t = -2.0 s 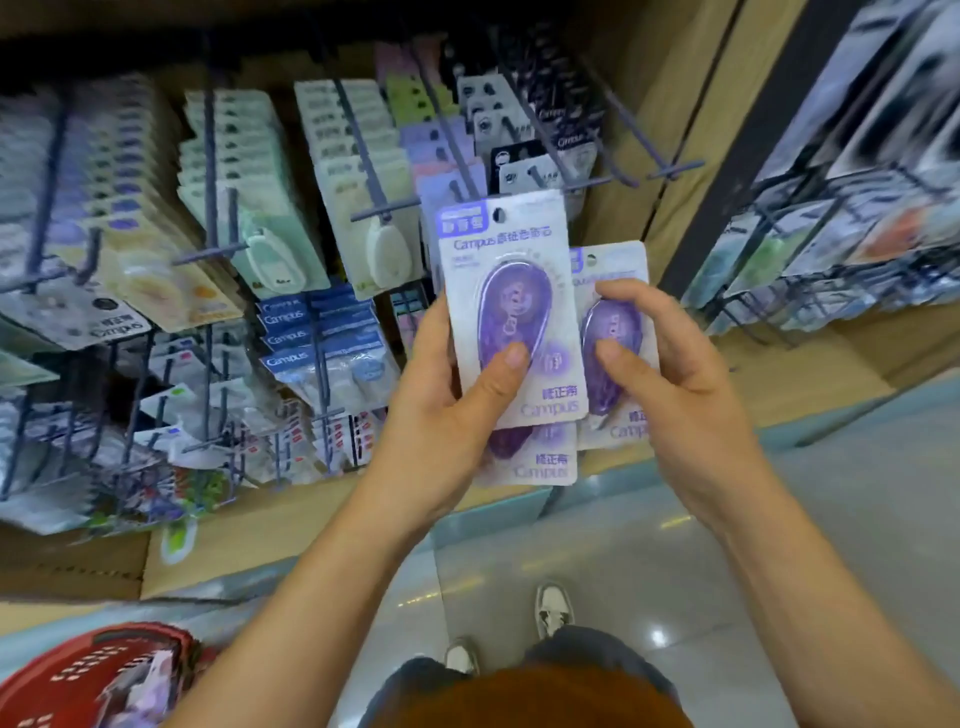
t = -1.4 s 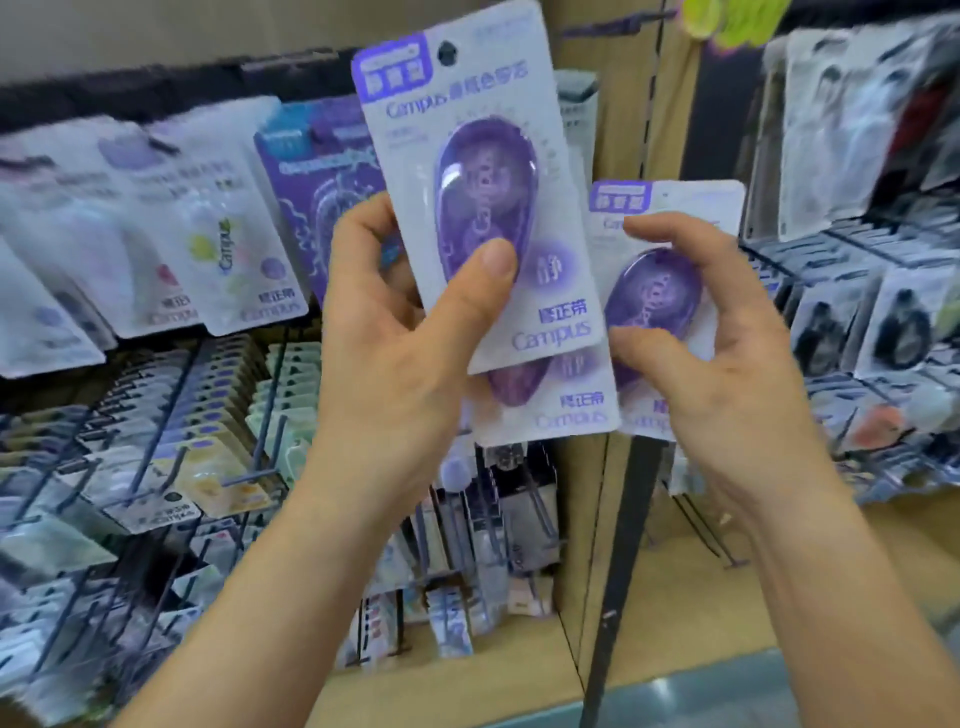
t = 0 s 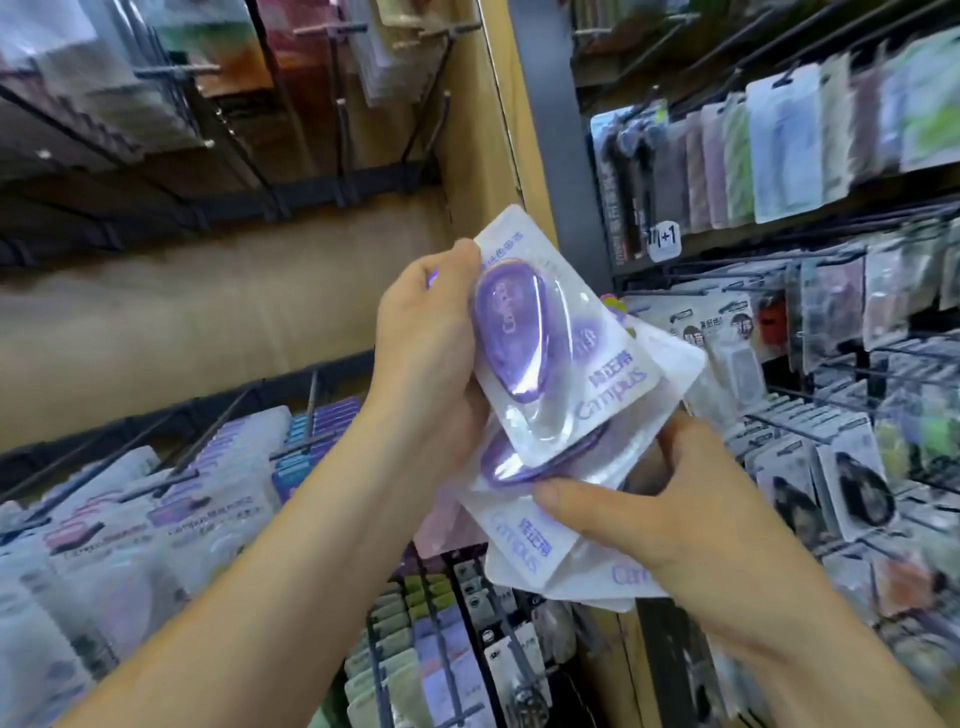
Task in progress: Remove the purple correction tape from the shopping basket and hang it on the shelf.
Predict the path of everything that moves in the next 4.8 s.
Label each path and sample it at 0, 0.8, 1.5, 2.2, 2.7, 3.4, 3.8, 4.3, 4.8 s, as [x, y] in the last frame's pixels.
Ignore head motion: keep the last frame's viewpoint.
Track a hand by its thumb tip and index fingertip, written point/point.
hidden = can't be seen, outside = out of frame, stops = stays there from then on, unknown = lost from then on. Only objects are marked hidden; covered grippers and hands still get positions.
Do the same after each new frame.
purple correction tape pack: [540, 333] [478, 180] [461, 189] [420, 218] hidden hidden hidden hidden [416, 197]
purple correction tape pack: [555, 473] [569, 274] [513, 264] [484, 227] [455, 224] [442, 171] [452, 175] [425, 222] [418, 190]
purple correction tape pack: [615, 567] [589, 398] [535, 373] [511, 341] [497, 334] [494, 310] [497, 293] [461, 307] [458, 270]
purple correction tape pack: hidden hidden hidden [453, 357] [441, 361] [425, 329] [422, 311] [440, 338] [459, 366]
left hand: [477, 247]/[490, 273] [452, 84]/[459, 87] [448, 166]/[449, 167] [402, 214]/[398, 231] [439, 165]/[457, 179] [413, 130]/[421, 137] [433, 134]/[445, 167] [418, 204]/[410, 221] [406, 210]/[395, 233]
right hand: [540, 500]/[550, 416] [541, 336]/[547, 280] [493, 326]/[492, 267] [474, 278]/[463, 274] [451, 267]/[436, 290] [476, 247]/[473, 279] [490, 231]/[487, 255] [456, 281]/[495, 188] [453, 251]/[478, 207]

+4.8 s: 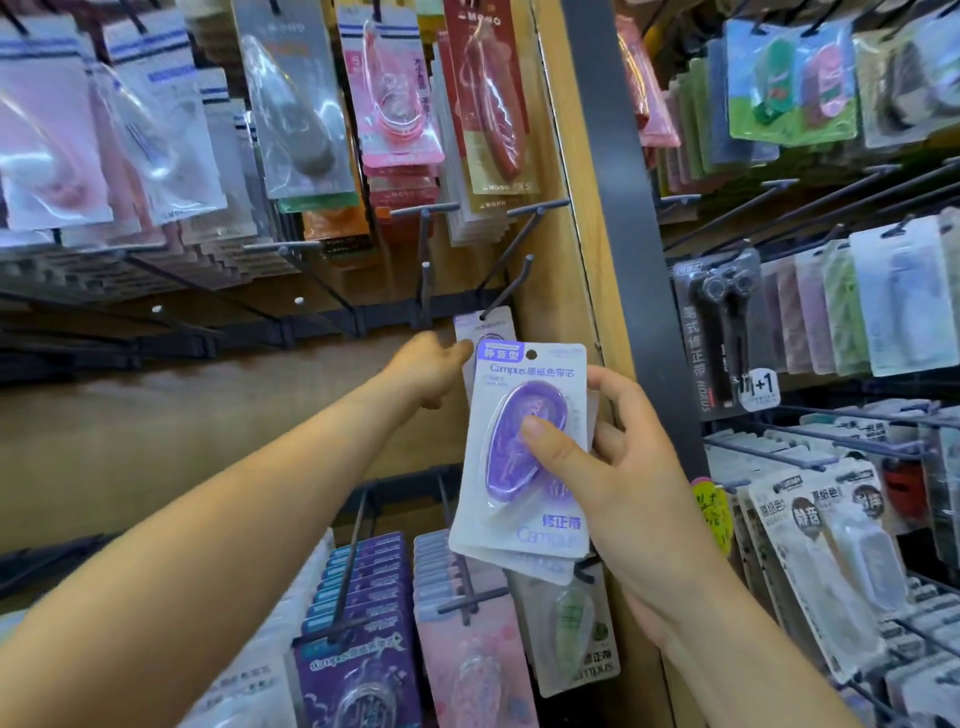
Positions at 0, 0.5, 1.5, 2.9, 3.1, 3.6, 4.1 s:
purple correction tape pack: [525, 446] [503, 438] [541, 334] [496, 314] hidden hidden hidden
purple correction tape pack: [518, 564] [534, 565] [539, 493] [537, 414] [527, 394] [532, 343] [529, 345]
left hand: [475, 344]/[462, 361] [496, 341]/[498, 345] [528, 243]/[532, 248] [488, 300]/[512, 344] [528, 296]/[539, 310] [531, 252]/[534, 253] [501, 311]/[516, 326]
right hand: [522, 428]/[552, 376] [501, 422]/[509, 393] [564, 385]/[531, 437] [537, 433]/[527, 408] [535, 416]/[518, 395] [566, 384]/[529, 422] [560, 388]/[526, 404]

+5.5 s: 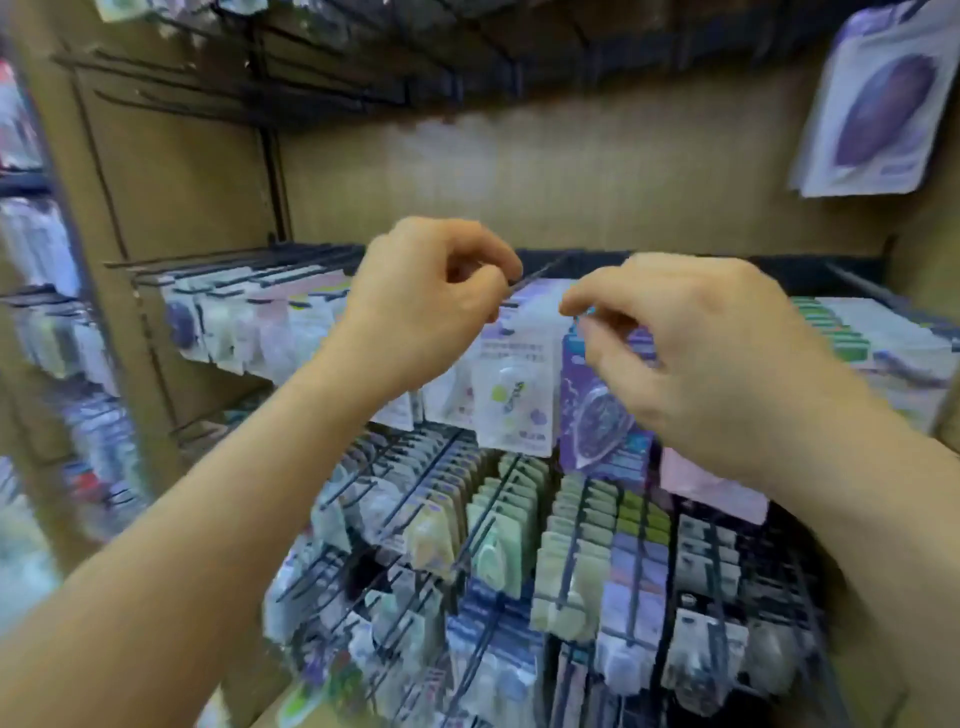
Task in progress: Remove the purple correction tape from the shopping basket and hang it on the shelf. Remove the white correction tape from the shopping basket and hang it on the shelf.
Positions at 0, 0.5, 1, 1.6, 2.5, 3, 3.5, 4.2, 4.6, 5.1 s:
white correction tape pack: hidden hidden hidden outside outside outside outside outside outside [21, 704]
white correction tape pack: hidden hidden hidden outside outside outside outside outside [83, 710] [87, 704]
left hand: [485, 279]/[523, 284] outside outside outside outside outside outside outside outside outside/[23, 644]
right hand: [589, 315]/[580, 312] [106, 694]/[111, 649] outside outside outside outside outside outside [111, 705]/[84, 676] [22, 696]/[58, 656]

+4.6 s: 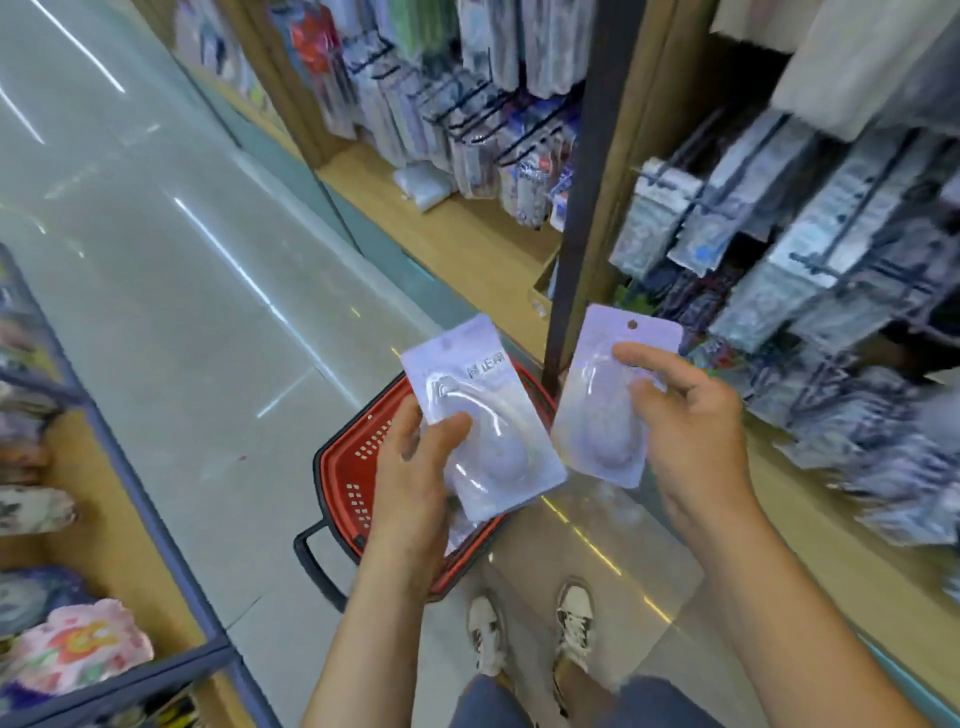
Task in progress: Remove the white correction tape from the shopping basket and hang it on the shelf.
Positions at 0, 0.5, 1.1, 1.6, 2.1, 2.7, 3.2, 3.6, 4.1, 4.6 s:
white correction tape pack: [483, 420] [842, 553] hidden hidden hidden hidden hidden hidden hidden hidden
white correction tape pack: [612, 396] outside hidden hidden hidden hidden hidden hidden hidden hidden
white correction tape pack: [557, 524] [810, 725] hidden hidden hidden hidden hidden hidden hidden hidden
left hand: [472, 427]/[477, 389] [880, 563]/[951, 437] unknown
right hand: [632, 391]/[612, 354] [784, 492]/[824, 409] unknown

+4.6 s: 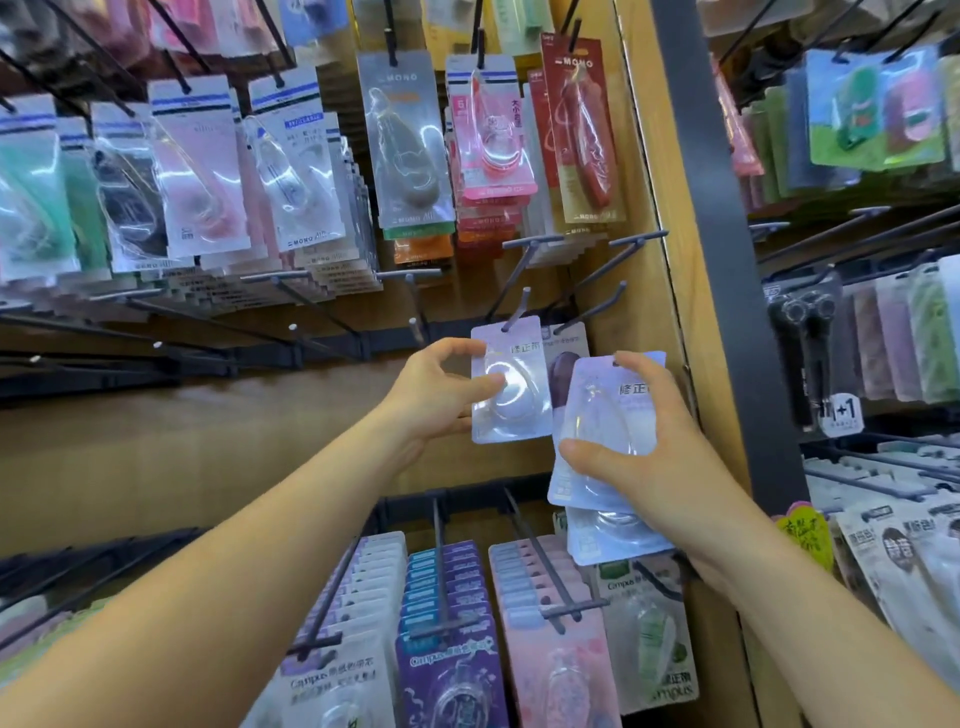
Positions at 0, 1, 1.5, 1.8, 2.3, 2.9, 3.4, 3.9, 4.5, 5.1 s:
white correction tape pack: [510, 381] [459, 355] [459, 355] [459, 355] [459, 355] [459, 355] hidden hidden hidden hidden
white correction tape pack: [607, 431] [521, 426] [537, 418] [514, 381] [518, 375] [499, 385] [488, 384] [475, 414] stops
white correction tape pack: hidden hidden [564, 529] [635, 470] [615, 449] [611, 449] [584, 431] [575, 414] [539, 371] [540, 368]
white correction tape pack: [615, 530] [567, 531] [515, 539] [605, 559] [616, 551] [615, 541] [613, 521] [593, 513] [567, 495] [554, 499]
left hand: [504, 374]/[487, 348] [540, 347]/[546, 375] [519, 341]/[537, 349] [506, 293]/[520, 300] [520, 286]/[539, 294] [501, 366]/[498, 357] [486, 386]/[480, 378] [530, 341]/[545, 360] [517, 281]/[518, 289] [531, 276]/[528, 286]
right hand: [565, 436]/[604, 351] [519, 452]/[529, 409] [521, 520]/[529, 420] [594, 477]/[611, 405] [581, 439]/[570, 405] [590, 442]/[569, 398] [568, 436]/[598, 369] [559, 439]/[577, 424] [555, 395]/[543, 413] [564, 403]/[530, 412]

